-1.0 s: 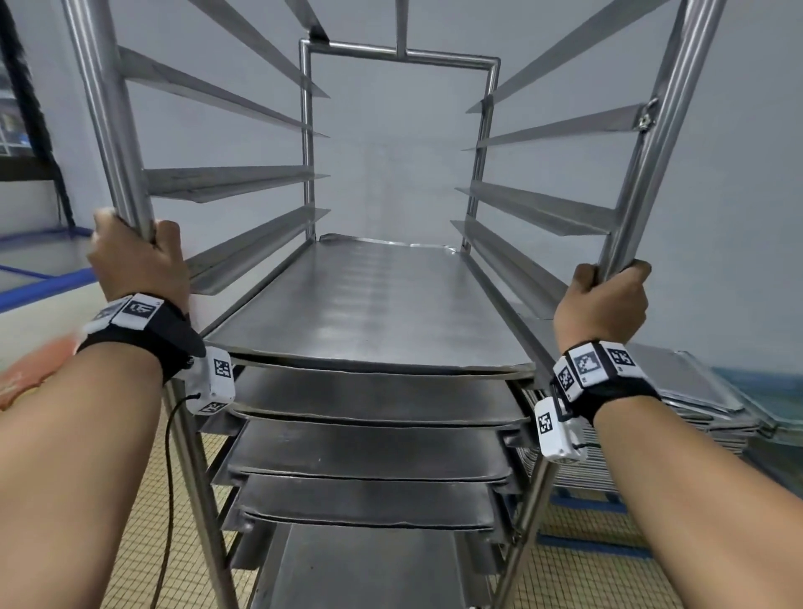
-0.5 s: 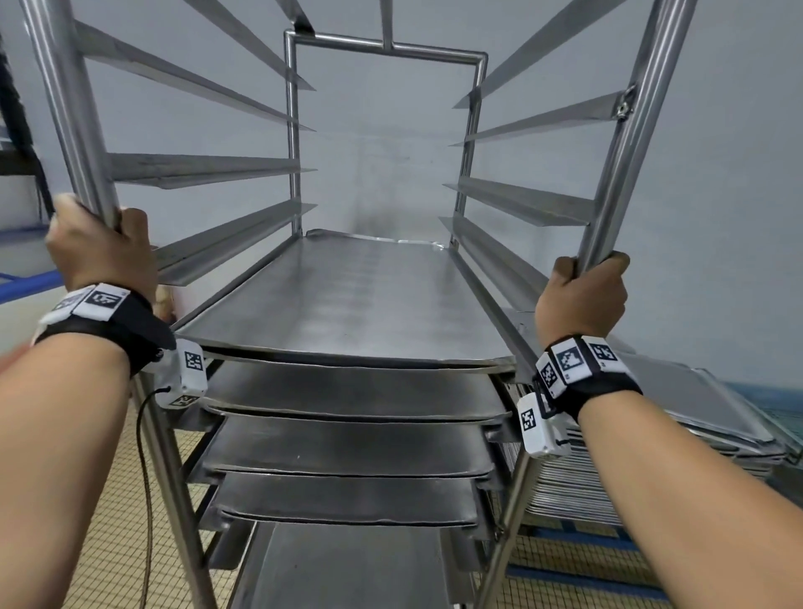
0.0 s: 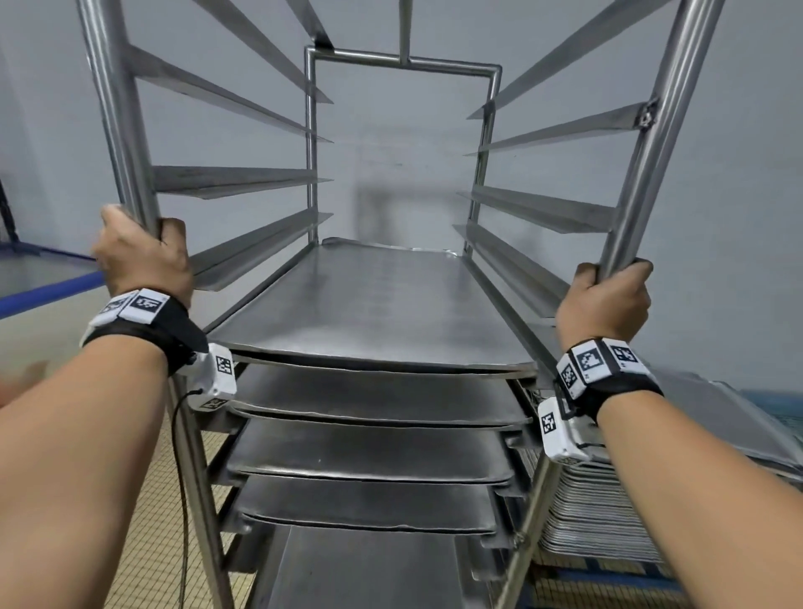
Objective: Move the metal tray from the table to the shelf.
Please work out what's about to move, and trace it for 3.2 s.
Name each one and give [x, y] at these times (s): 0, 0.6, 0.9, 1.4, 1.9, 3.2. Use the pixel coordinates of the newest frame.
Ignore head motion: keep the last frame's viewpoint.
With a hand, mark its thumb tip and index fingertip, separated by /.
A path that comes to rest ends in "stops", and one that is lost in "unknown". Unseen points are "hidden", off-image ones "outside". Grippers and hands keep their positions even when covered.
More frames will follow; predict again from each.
steel tray rack loaded with metal trays: [383, 316] [393, 269] [417, 259] [459, 250] [475, 245] [448, 232]
left hand: [151, 217]/[128, 226] [256, 202]/[243, 210] [293, 201]/[284, 206] [354, 200]/[343, 203] [378, 199]/[365, 202] [364, 195]/[357, 197]
right hand: [600, 265]/[618, 269] [564, 243]/[579, 248] [569, 237]/[580, 241] [594, 229]/[604, 232] [592, 225]/[600, 228] [542, 217]/[549, 218]

